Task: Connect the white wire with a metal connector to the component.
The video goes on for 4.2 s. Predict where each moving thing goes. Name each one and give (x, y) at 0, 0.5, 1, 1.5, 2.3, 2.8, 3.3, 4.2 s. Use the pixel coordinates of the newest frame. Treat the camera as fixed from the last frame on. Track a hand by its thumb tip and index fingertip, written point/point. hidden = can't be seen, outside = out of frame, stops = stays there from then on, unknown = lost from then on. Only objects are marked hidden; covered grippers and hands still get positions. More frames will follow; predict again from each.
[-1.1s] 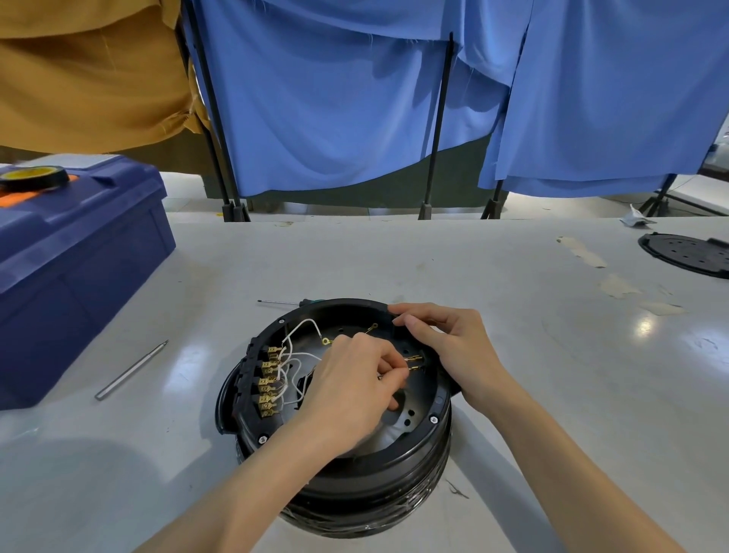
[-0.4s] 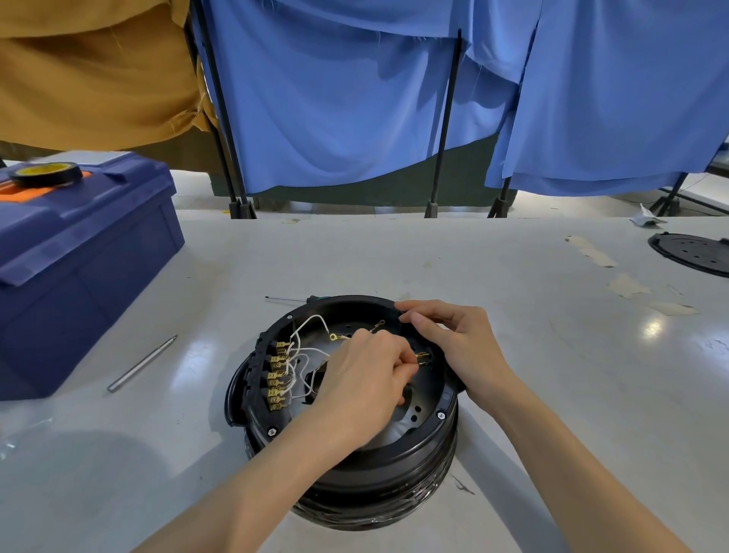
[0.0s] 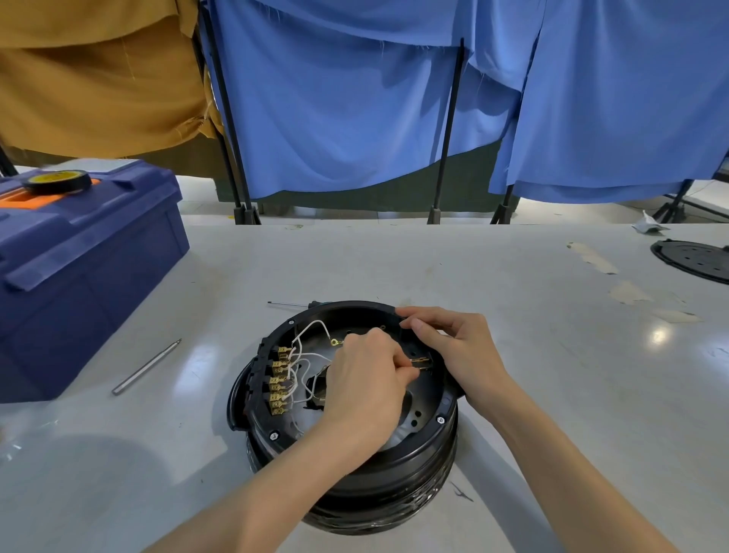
round black cooker base: (349, 413) (348, 413) (347, 414) (348, 413) (344, 413) (343, 411) (343, 412) (357, 380)
white wire with metal connector: (421, 368) (420, 369) (403, 371) (405, 371) (417, 369) (418, 369) (420, 369) (398, 342)
left hand: (419, 362)/(413, 366) (425, 364)/(390, 356) (385, 365)/(386, 344) (414, 383)/(409, 388) (417, 371)/(414, 377) (416, 373)/(413, 376) (419, 375)/(417, 377) (285, 322)/(272, 303)
right hand: (413, 322)/(401, 328) (413, 322)/(401, 328) (413, 323)/(401, 328) (413, 323)/(401, 330) (411, 325)/(398, 325) (413, 326)/(398, 324) (412, 326)/(398, 326) (411, 315)/(407, 300)

